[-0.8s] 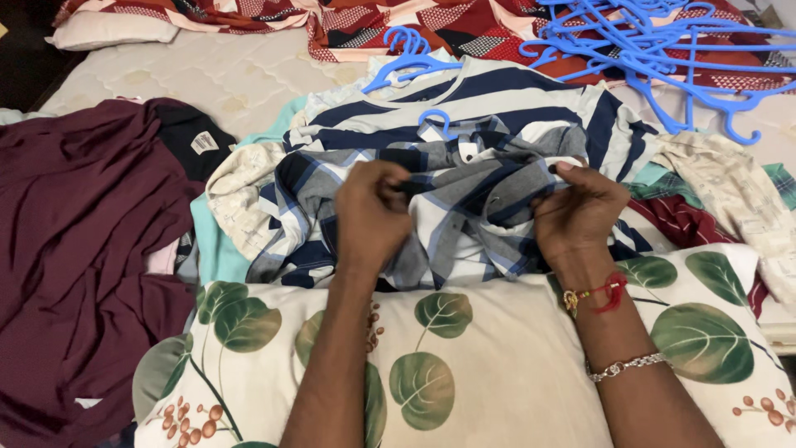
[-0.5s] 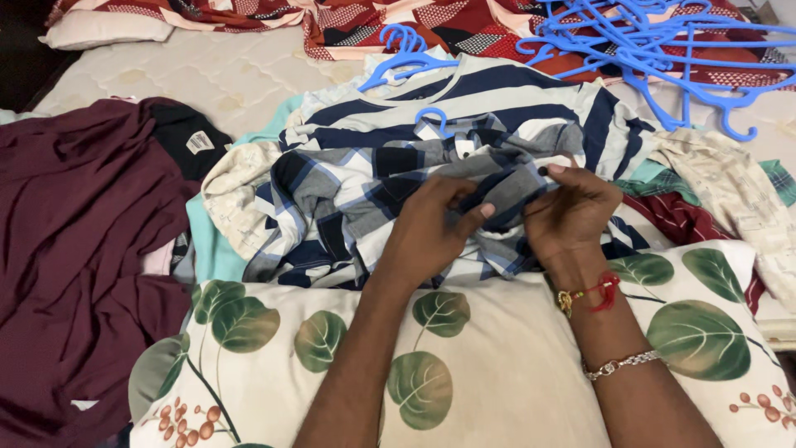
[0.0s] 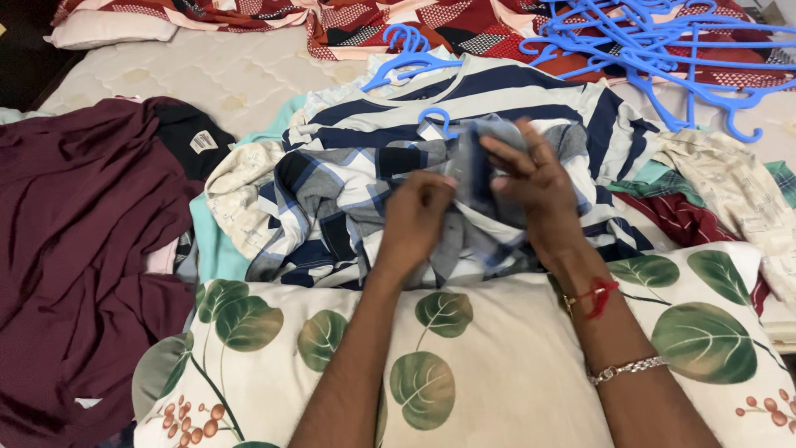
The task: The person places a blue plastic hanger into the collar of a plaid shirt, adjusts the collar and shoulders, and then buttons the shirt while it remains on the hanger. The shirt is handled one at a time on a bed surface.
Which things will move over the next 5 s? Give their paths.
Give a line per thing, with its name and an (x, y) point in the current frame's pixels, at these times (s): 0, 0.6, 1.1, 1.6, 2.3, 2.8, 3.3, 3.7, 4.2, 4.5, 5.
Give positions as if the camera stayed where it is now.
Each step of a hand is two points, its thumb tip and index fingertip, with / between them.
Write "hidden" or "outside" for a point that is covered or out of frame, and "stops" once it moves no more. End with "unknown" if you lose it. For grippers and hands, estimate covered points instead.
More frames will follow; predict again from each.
left hand: (453, 182)/(447, 184) (432, 181)/(428, 158) (446, 197)/(443, 168) (447, 193)/(443, 180) (452, 212)/(438, 210) (450, 192)/(443, 179) (445, 186)/(440, 182) (437, 179)/(433, 174) (441, 184)/(433, 168) (444, 191)/(430, 170) (446, 193)/(420, 173)
right hand: (501, 184)/(510, 128) (448, 212)/(467, 176) (515, 197)/(505, 182) (466, 205)/(477, 192) (492, 203)/(491, 201) (483, 191)/(473, 200) (469, 195)/(462, 198) (472, 193)/(466, 196) (498, 181)/(488, 186) (494, 181)/(482, 188) (465, 194)/(459, 195)

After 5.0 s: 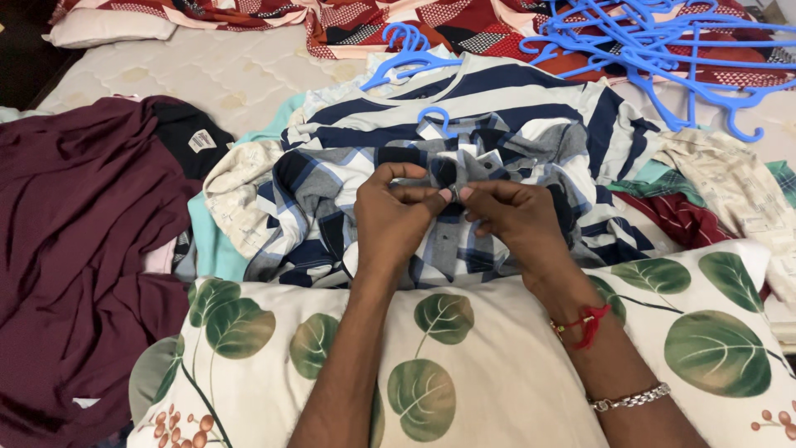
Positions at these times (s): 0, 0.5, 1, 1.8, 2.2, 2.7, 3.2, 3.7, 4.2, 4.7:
left hand: (448, 195)/(421, 175) (449, 189)/(425, 179) (445, 195)/(435, 185) (445, 198)/(428, 180) (443, 201)/(423, 194) (446, 202)/(424, 202) (452, 187)/(441, 139) (493, 272)/(462, 148) (403, 179)/(403, 176) (424, 250)/(400, 165)
right hand: (467, 195)/(461, 197) (465, 193)/(460, 197) (477, 195)/(465, 198) (452, 216)/(453, 195) (453, 216)/(465, 197) (467, 205)/(467, 192) (456, 209)/(466, 185) (524, 195)/(505, 154) (547, 170)/(558, 136) (644, 145)/(630, 160)

